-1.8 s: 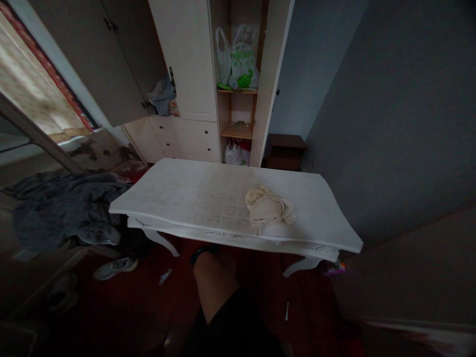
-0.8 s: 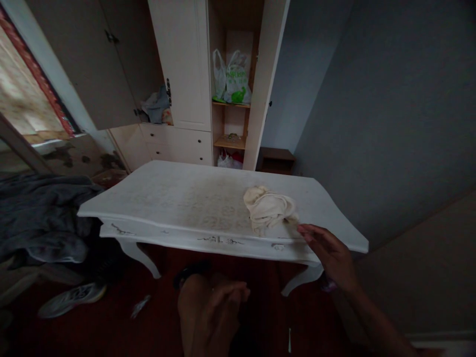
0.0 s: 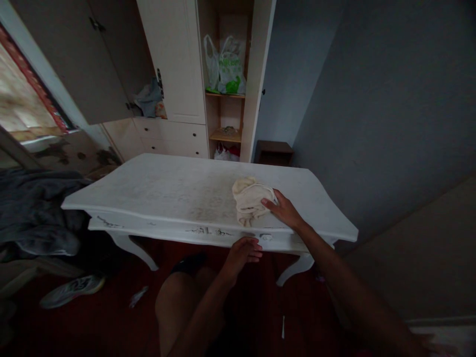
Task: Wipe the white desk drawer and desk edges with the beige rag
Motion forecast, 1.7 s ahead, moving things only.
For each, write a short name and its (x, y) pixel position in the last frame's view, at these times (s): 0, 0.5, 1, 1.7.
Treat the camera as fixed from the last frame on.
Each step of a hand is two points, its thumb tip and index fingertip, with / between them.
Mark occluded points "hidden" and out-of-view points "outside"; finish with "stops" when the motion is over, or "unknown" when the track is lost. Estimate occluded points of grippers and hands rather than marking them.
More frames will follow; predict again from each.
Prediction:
left hand: (257, 240)/(257, 242) (259, 279)/(260, 271) (238, 241)/(245, 241) (259, 234)/(267, 242)

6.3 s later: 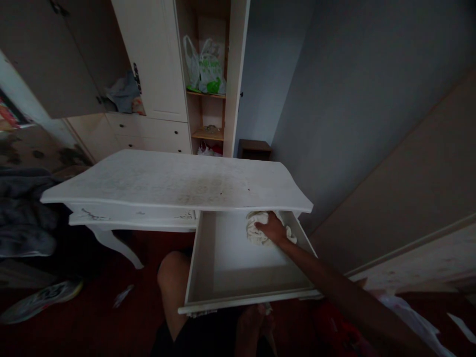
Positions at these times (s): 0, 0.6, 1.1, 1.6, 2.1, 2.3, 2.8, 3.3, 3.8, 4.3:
beige rag: (263, 228) (235, 229) (214, 228) (214, 271) (243, 268) (263, 234) (244, 230) (225, 226) (216, 228) (216, 240)
right hand: (257, 223)/(266, 214) (229, 224)/(240, 214) (204, 233)/(208, 212) (213, 284)/(201, 258) (254, 275)/(240, 258) (274, 245)/(269, 230) unknown

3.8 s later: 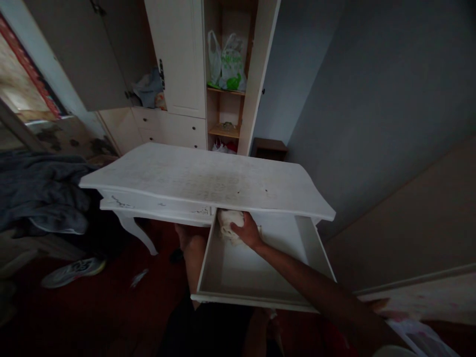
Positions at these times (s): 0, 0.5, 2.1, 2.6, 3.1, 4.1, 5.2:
beige rag: (231, 226) (230, 238) (273, 228) (225, 228) (226, 233) (229, 244) (257, 280)
left hand: (267, 307)/(274, 316) (274, 309)/(276, 316) (274, 308)/(276, 312) (274, 307)/(276, 314) (273, 310)/(275, 316) (274, 309)/(278, 318) (270, 315)/(277, 328)
right hand: (231, 224)/(237, 209) (230, 243)/(230, 220) (283, 213)/(289, 209) (227, 214)/(233, 209) unknown

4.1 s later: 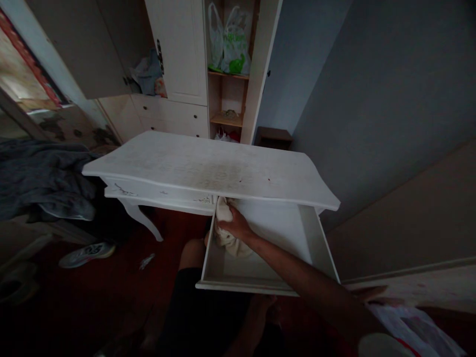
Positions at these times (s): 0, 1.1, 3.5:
beige rag: (231, 231) (257, 265) (304, 266)
right hand: (218, 224)/(222, 204) (263, 269)/(246, 270) (302, 262)/(287, 253)

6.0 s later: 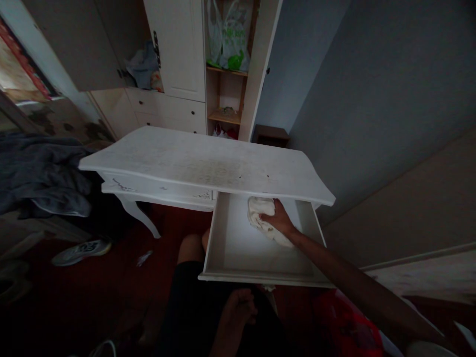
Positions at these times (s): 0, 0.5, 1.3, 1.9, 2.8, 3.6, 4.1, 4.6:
beige rag: (266, 219) (231, 220) (270, 221) (257, 220) (237, 242) (286, 253) (285, 229) (279, 216)
left hand: (250, 298)/(250, 295) (262, 285)/(267, 288) (267, 283)/(274, 287) (268, 283)/(276, 295) (267, 285)/(270, 297) (264, 288)/(267, 298) (264, 287)/(268, 296) (262, 285)/(268, 294)
right hand: (260, 214)/(266, 200) (227, 221)/(225, 204) (272, 218)/(274, 203) (256, 228)/(261, 206) (226, 252)/(218, 246) (289, 263)/(267, 265) (287, 231)/(287, 217) (278, 205)/(285, 200)

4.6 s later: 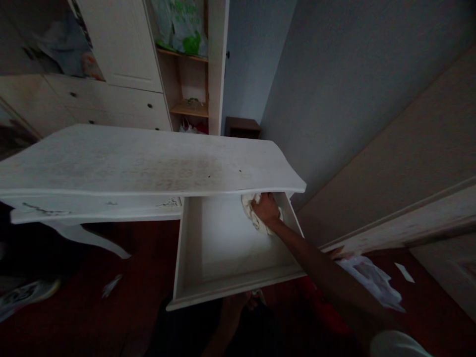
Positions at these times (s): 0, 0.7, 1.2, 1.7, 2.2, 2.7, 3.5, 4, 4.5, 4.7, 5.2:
beige rag: (257, 211) (206, 228) (195, 223) (174, 278) (239, 278) (285, 252) (260, 208) (254, 224) (242, 216) (231, 212) (209, 216)
left hand: (246, 290)/(254, 296) (247, 291)/(254, 296) (246, 290)/(256, 292) (248, 303)/(261, 298) unknown
right hand: (254, 201)/(261, 194) (196, 222)/(195, 209) (196, 215)/(196, 200) (181, 290)/(171, 275) (251, 297)/(232, 282) (309, 260)/(286, 247) (263, 210)/(259, 200) (243, 229)/(258, 203) (234, 225)/(240, 202) (222, 220)/(226, 200) (194, 225)/(195, 203)

